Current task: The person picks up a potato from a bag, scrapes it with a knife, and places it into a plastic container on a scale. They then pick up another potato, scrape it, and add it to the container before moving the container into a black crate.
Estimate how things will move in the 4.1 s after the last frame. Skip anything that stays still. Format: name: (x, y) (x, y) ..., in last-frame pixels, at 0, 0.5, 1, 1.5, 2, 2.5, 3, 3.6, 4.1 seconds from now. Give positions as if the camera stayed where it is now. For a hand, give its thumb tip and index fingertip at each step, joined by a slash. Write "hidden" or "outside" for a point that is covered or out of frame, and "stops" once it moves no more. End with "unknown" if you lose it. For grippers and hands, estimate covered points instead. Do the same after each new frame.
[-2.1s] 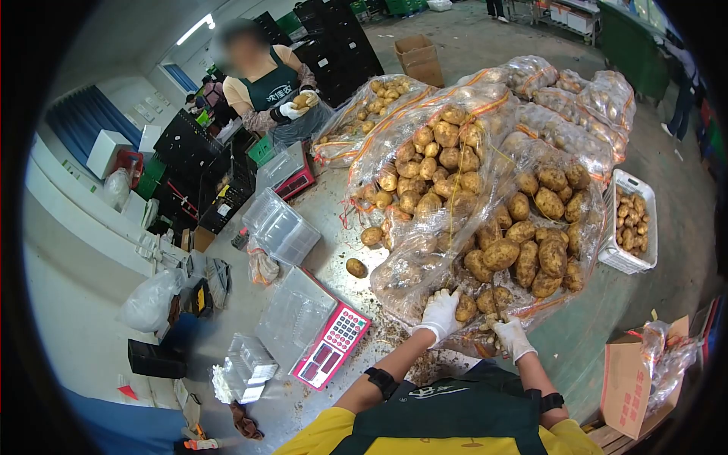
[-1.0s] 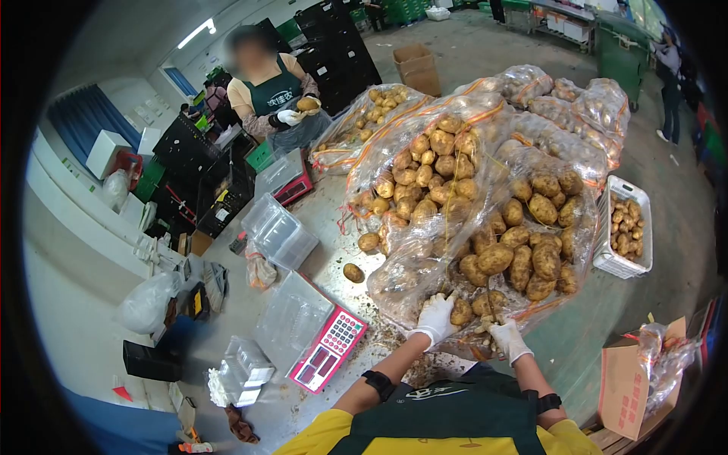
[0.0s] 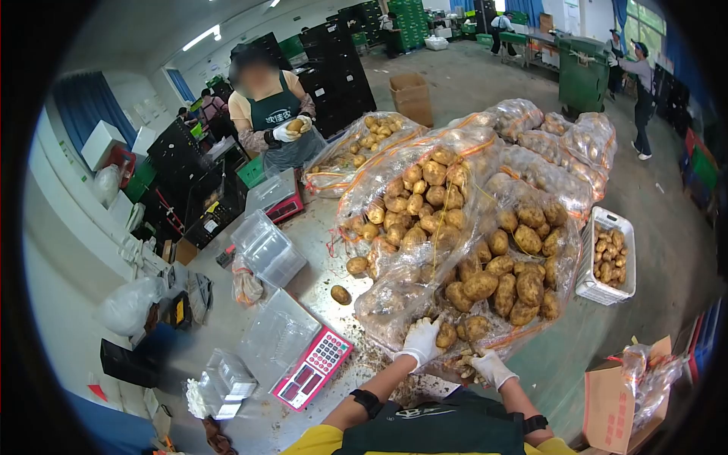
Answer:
right hand: (467, 359)/(465, 357) (460, 362)/(462, 362) (461, 361)/(462, 360) (460, 359)/(463, 361) (459, 357)/(460, 358) stops

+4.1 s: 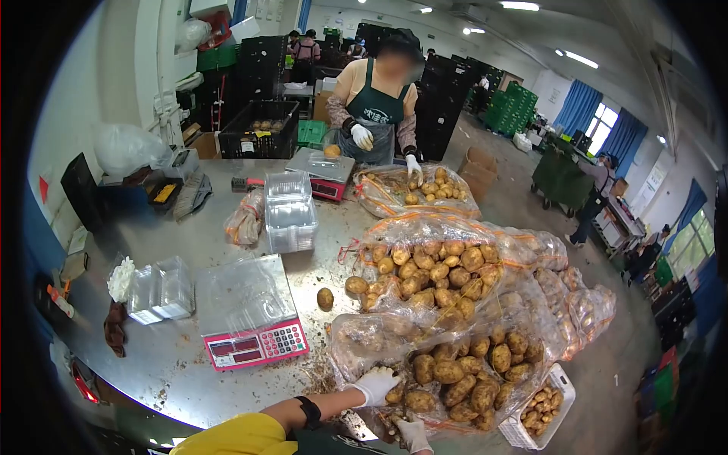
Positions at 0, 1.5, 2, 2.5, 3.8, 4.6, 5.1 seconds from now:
small metal knife: (404, 409) (410, 412) (434, 404) (426, 404) (472, 403) hidden hidden
muddy brown potato: (395, 392) (399, 390) (375, 358) (298, 334) (437, 409) (460, 428) (575, 424)
open clear plastic bag of muddy potatoes: (445, 363) (445, 363) (445, 363) (445, 363) (461, 373) (451, 376) (451, 376)
left hand: (383, 395)/(396, 380) (394, 402)/(408, 376) (375, 358)/(375, 348) (289, 330)/(304, 325) (398, 369)/(398, 362) (328, 358)/(333, 349) (400, 399)/(407, 386)
right hand: (393, 416)/(394, 417) (396, 421)/(396, 420) (416, 416)/(417, 414) (410, 415)/(411, 411) (462, 418)/(443, 417) (481, 431)/(458, 430) (584, 429)/(579, 418)

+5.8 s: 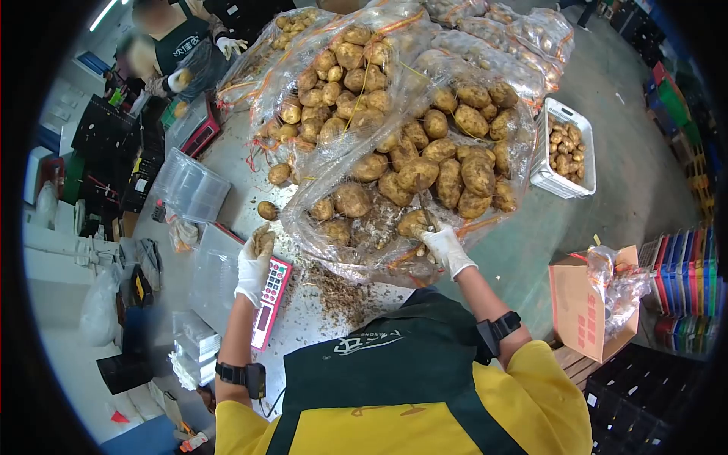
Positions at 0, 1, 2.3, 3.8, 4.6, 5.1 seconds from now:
small metal knife: (429, 218) (436, 238) (445, 190) (413, 194) (395, 208) (394, 207)
large oval potato: hidden (368, 166) (397, 200) (376, 235) (363, 226) (361, 226)
open clear plastic bag of muddy potatoes: (407, 182) (418, 164) (410, 174) stops
left hand: (273, 242)/(267, 225) (321, 143)/(318, 132) (388, 221)/(385, 177) (369, 242)/(360, 219) (351, 232)/(353, 221) (345, 231)/(349, 217)
right hand: (416, 231)/(418, 225) (428, 249)/(427, 243) (436, 213)/(427, 211) (401, 228)/(396, 219) (376, 240)/(383, 207) (384, 238)/(382, 207)

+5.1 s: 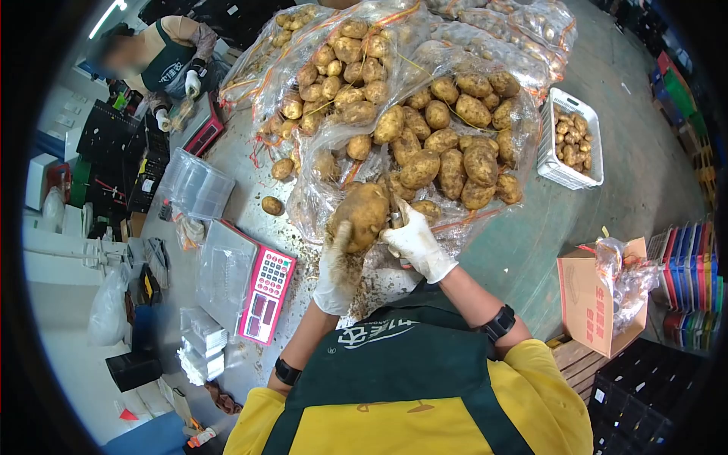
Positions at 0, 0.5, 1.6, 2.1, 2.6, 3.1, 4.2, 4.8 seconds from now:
small metal knife: (392, 198) (385, 205) (378, 218) (366, 230) (370, 222) (395, 210) (375, 219) (373, 226)
large oval potato: (359, 217) (351, 228) (346, 222) (344, 221) (344, 222) (343, 223) (344, 215) (328, 215)
left hand: (344, 222)/(348, 209) (318, 225)/(347, 213) (314, 217)/(340, 206) (319, 216)/(344, 204) (325, 217)/(348, 208) (325, 218)/(350, 209) (337, 223)/(330, 205) (302, 211)/(326, 201)
right hand: (383, 229)/(381, 198) (383, 234)/(384, 194) (376, 246)/(382, 201) (368, 260)/(375, 213) (372, 262)/(376, 209) (393, 238)/(405, 185) (379, 250)/(380, 199) (374, 255)/(376, 213)

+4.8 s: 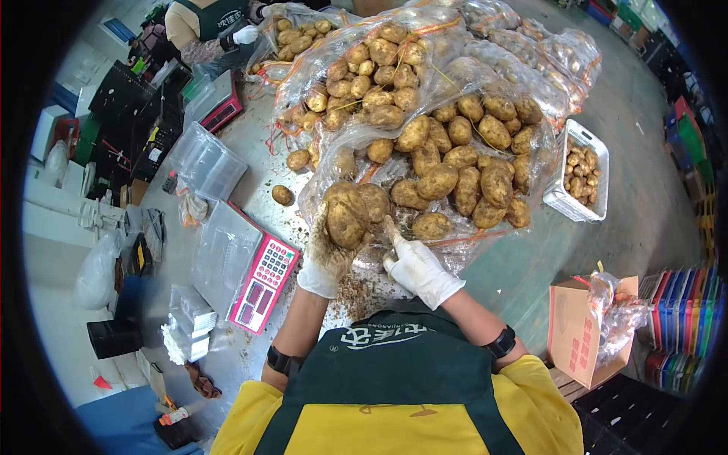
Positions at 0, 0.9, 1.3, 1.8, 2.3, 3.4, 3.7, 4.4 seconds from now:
small metal knife: (389, 231) (388, 231) (389, 227) (360, 252) (377, 241) (359, 237) (360, 228) (343, 238)
large oval potato: (346, 214) (338, 204) (339, 202) (344, 201) (336, 209) (326, 205) (321, 205) (317, 201)
left hand: (321, 206)/(345, 199) (319, 204)/(335, 192) (318, 199)/(336, 187) (315, 197)/(335, 182) (309, 203)/(351, 192) (314, 202)/(344, 195) (307, 204)/(329, 195) (304, 199)/(333, 189)
right hand: (386, 260)/(394, 219) (386, 262)/(388, 219) (385, 261)/(390, 218) (372, 273)/(377, 230) (378, 270)/(385, 233) (380, 271)/(382, 245) (384, 259)/(386, 238) (366, 275)/(356, 270)

